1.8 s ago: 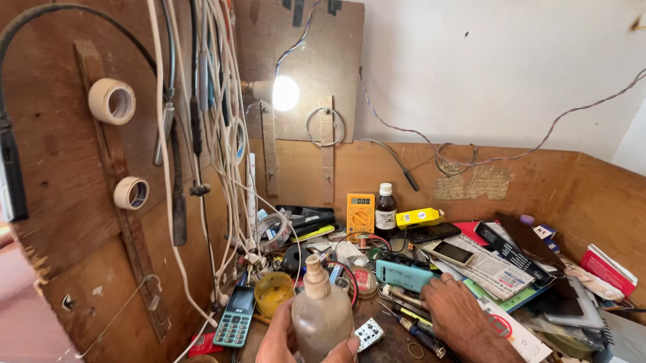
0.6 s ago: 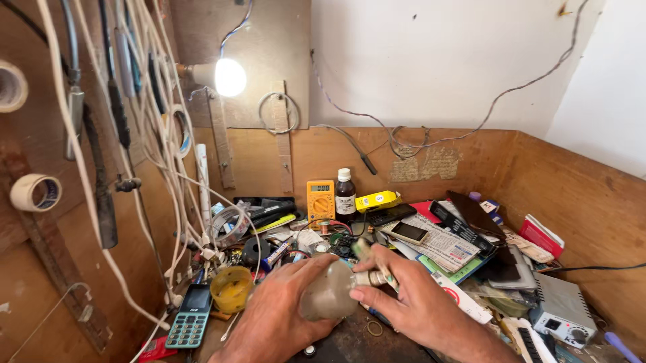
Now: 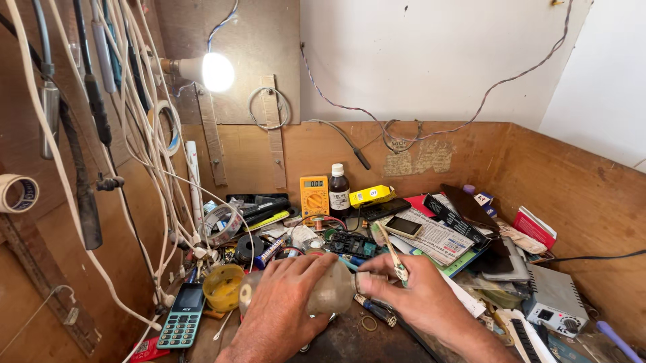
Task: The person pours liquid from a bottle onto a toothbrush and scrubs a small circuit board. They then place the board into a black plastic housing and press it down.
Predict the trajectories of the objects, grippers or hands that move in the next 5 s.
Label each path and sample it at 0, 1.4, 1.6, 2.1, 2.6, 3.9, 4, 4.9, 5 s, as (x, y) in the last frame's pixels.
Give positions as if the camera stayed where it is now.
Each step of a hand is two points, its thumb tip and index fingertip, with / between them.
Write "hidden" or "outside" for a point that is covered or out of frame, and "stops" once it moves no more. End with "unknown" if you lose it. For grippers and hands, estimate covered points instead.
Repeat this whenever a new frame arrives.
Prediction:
translucent plastic bottle: (301, 290) (298, 285) (297, 284) (300, 277) (308, 273) (314, 272) (310, 270) (322, 256) (324, 252)
beige nozzle bottle cap: (367, 283) (407, 281) (409, 289) (413, 304) stops
white and green toothbrush: (394, 257) (425, 263) (415, 276) (405, 279) (406, 292) (397, 295) (397, 293) (441, 263) (437, 268)
left hand: (322, 321)/(333, 253) (319, 310)/(325, 247) (323, 307)/(326, 245) (320, 305)/(327, 240) (326, 302)/(341, 246) (323, 300)/(353, 250) (321, 301)/(347, 250) (342, 291)/(330, 214) (346, 289)/(332, 217)
right hand: (359, 281)/(360, 275) (397, 288)/(407, 279) (399, 287)/(424, 271) (417, 292)/(409, 270) (403, 300)/(401, 280) (406, 286)/(397, 295) (405, 284)/(400, 289) (452, 270)/(442, 273) (442, 277)/(437, 279)

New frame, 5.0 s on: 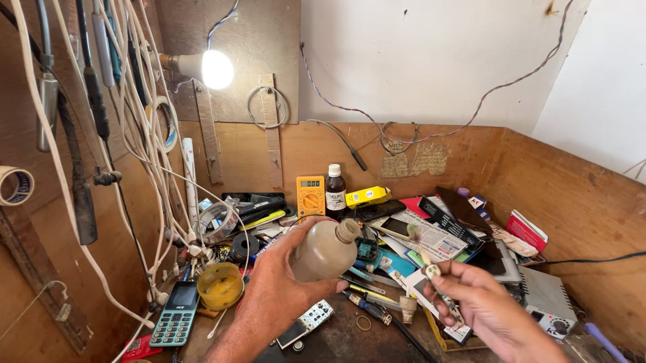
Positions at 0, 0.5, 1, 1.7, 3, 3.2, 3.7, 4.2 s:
translucent plastic bottle: (322, 252) (329, 256) (331, 269) (329, 276) (341, 264) (345, 263) (366, 221) (405, 192)
beige nozzle bottle cap: (408, 309) (406, 303) (397, 252) (384, 267) (400, 253) (401, 254) (397, 190) (412, 141)
white and green toothbrush: (432, 269) (416, 282) (413, 246) (409, 251) (419, 237) (421, 240) (457, 232) (464, 276)
left hand: (343, 289)/(330, 217) (355, 291)/(336, 224) (346, 298)/(337, 235) (349, 309)/(352, 242) (361, 291)/(365, 232) (363, 290)/(368, 232) (385, 249)/(352, 198) (429, 183)/(395, 171)
right hand: (437, 278)/(432, 280) (395, 306)/(417, 302) (390, 274)/(392, 243) (374, 271)/(379, 255) (391, 246)/(394, 254) (389, 256)/(400, 251) (435, 228)/(429, 251) (442, 280)/(441, 286)

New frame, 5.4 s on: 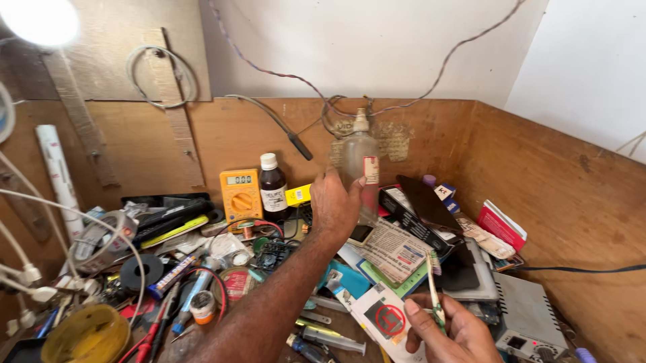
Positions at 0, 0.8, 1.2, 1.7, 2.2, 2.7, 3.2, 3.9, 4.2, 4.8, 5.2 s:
white and green toothbrush: (435, 297) (406, 284) (328, 320) (331, 324) (320, 334) (298, 359) outside (298, 361) outside outside (286, 348)
left hand: (362, 183)/(338, 179) (224, 355)/(221, 314) outside/(228, 332) outside/(248, 354) outside outside/(213, 361) outside outside stops
right hand: (409, 301)/(407, 304) (410, 302)/(398, 292) (334, 335)/(336, 326) (334, 340)/(338, 330) (330, 341)/(329, 331) outside/(306, 346) outside/(289, 347) outside/(301, 343) outside/(291, 346) outside/(282, 351) (287, 359)/(290, 333)

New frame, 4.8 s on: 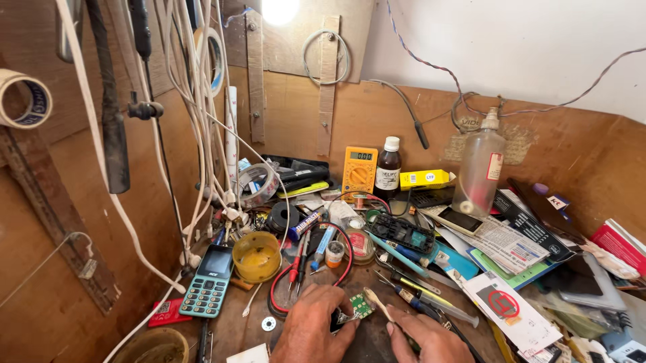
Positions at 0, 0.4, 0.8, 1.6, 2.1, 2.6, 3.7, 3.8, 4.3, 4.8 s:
white and green toothbrush: (391, 320) (392, 306) (392, 323) (379, 322) (389, 306) (388, 310) (400, 318) (404, 313) (407, 316) (398, 315)
small phone circuit board: (350, 311) (350, 310) (350, 310) (348, 315) (358, 301) (359, 296) stops
left hand: (354, 323)/(346, 310) (351, 323)/(343, 309) (353, 323)/(349, 305) (354, 322)/(351, 304) (364, 310)/(357, 296) (364, 302)/(357, 285) (366, 302)/(358, 289) stops
right hand: (389, 335)/(387, 307) (393, 315)/(395, 295) (394, 336)/(382, 302) (384, 334)/(370, 300) (386, 316)/(377, 287) (391, 319)/(381, 291) (403, 327)/(394, 297) (402, 331)/(392, 298) (404, 313)/(403, 283) (394, 323)/(391, 295)

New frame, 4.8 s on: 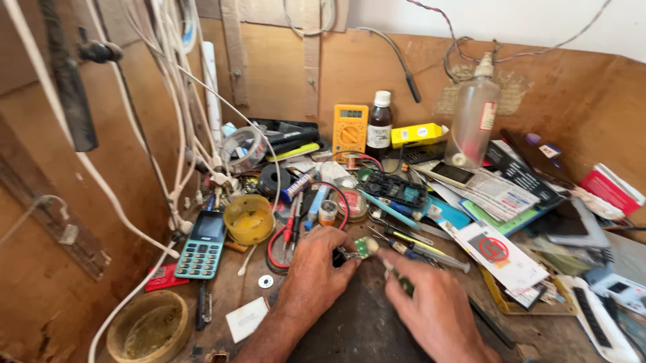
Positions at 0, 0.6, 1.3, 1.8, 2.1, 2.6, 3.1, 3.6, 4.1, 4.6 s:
white and green toothbrush: (391, 268) (375, 266) (388, 263) (386, 270) (387, 272) (387, 271) (387, 270) (384, 278) (384, 275) (386, 267)
left hand: (356, 262)/(347, 250) (355, 261)/(349, 250) (355, 263)/(347, 253) (357, 263)/(355, 240) (365, 268)/(355, 233) (361, 272)/(352, 251) (350, 274)/(347, 262) (347, 274)/(343, 264) (346, 275)/(341, 262) (344, 272)/(339, 260)
right hand: (386, 276)/(383, 251) (378, 273)/(368, 240) (382, 278)/(377, 247) (383, 280)/(381, 250) (384, 281)/(380, 250) (385, 281)/(380, 249) (384, 281)/(380, 249) (380, 285)/(376, 256) (381, 283)/(375, 255) (377, 279)/(375, 250)

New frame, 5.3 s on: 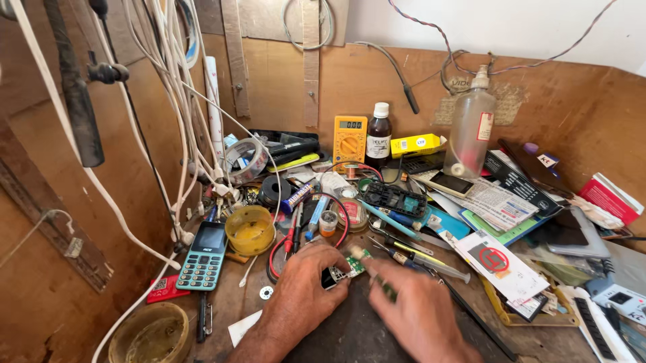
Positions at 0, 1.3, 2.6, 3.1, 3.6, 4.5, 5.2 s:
white and green toothbrush: (376, 275) (387, 285) (395, 277) (386, 284) (388, 278) (379, 272) (376, 270)
right hand: (372, 283)/(365, 253) (384, 290)/(380, 258) (390, 290)/(387, 261) (384, 286)/(377, 258) (382, 286)/(379, 258) (375, 281)/(370, 254) (370, 284)/(365, 255)

